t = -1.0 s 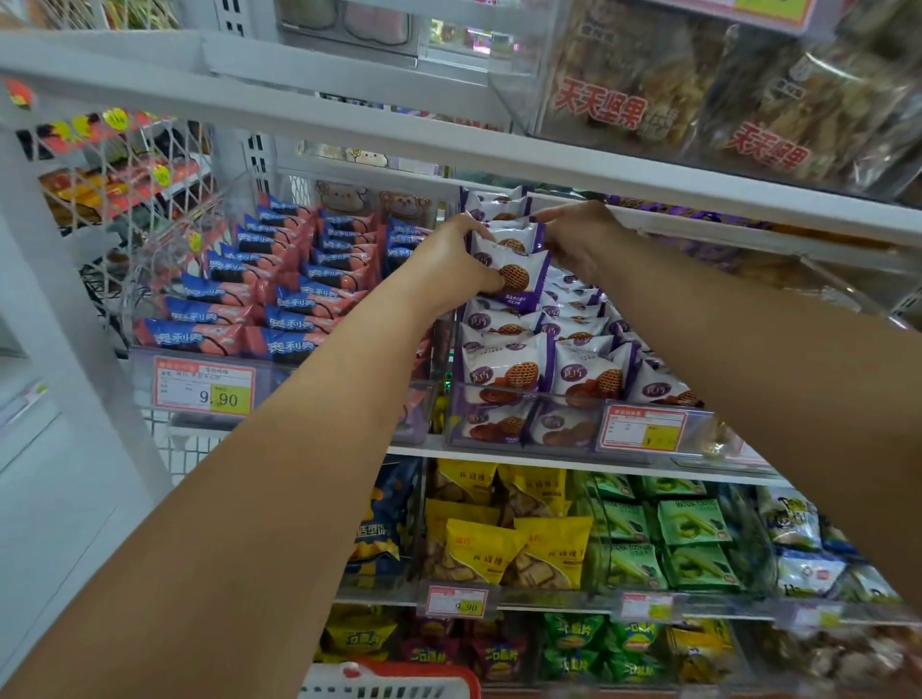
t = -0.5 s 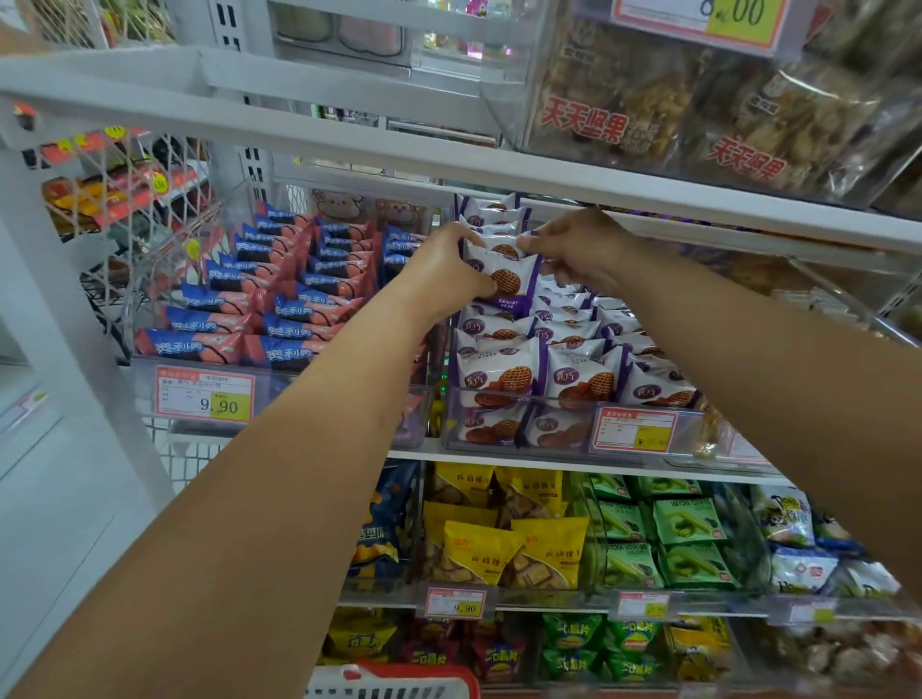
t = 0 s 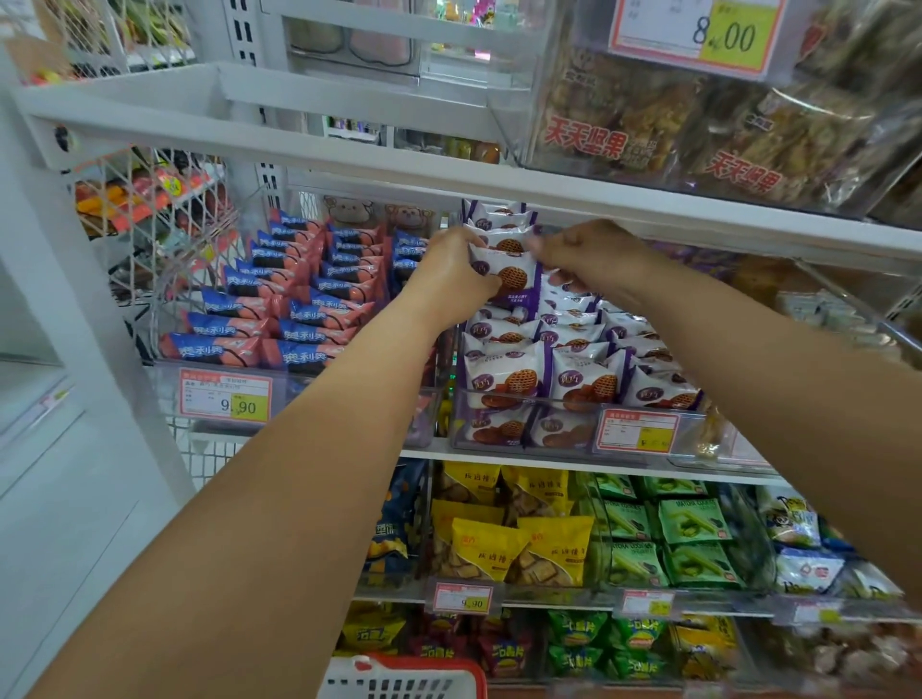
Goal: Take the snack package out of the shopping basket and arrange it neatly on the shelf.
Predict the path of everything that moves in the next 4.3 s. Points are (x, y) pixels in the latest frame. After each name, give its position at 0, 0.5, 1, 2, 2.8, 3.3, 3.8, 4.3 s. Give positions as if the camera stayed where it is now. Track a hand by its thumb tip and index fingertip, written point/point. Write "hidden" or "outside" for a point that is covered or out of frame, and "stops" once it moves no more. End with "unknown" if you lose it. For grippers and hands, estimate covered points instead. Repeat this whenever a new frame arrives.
purple and white snack package: (506, 274) (504, 261) (505, 273) (508, 280) (511, 255) (499, 260) (503, 273) (501, 277)
left hand: (499, 272)/(481, 237) (493, 265)/(478, 236) (490, 253)/(479, 239) (486, 256)/(473, 216) (501, 291)/(468, 231) (473, 295)/(459, 255) (486, 274)/(461, 251) (483, 263)/(459, 252)
right hand: (522, 243)/(539, 266) (523, 257)/(531, 256) (520, 270)/(540, 272) (527, 211)/(512, 223) (546, 296)/(545, 250) (520, 298)/(522, 279) (525, 239)/(532, 253) (518, 258)/(546, 276)

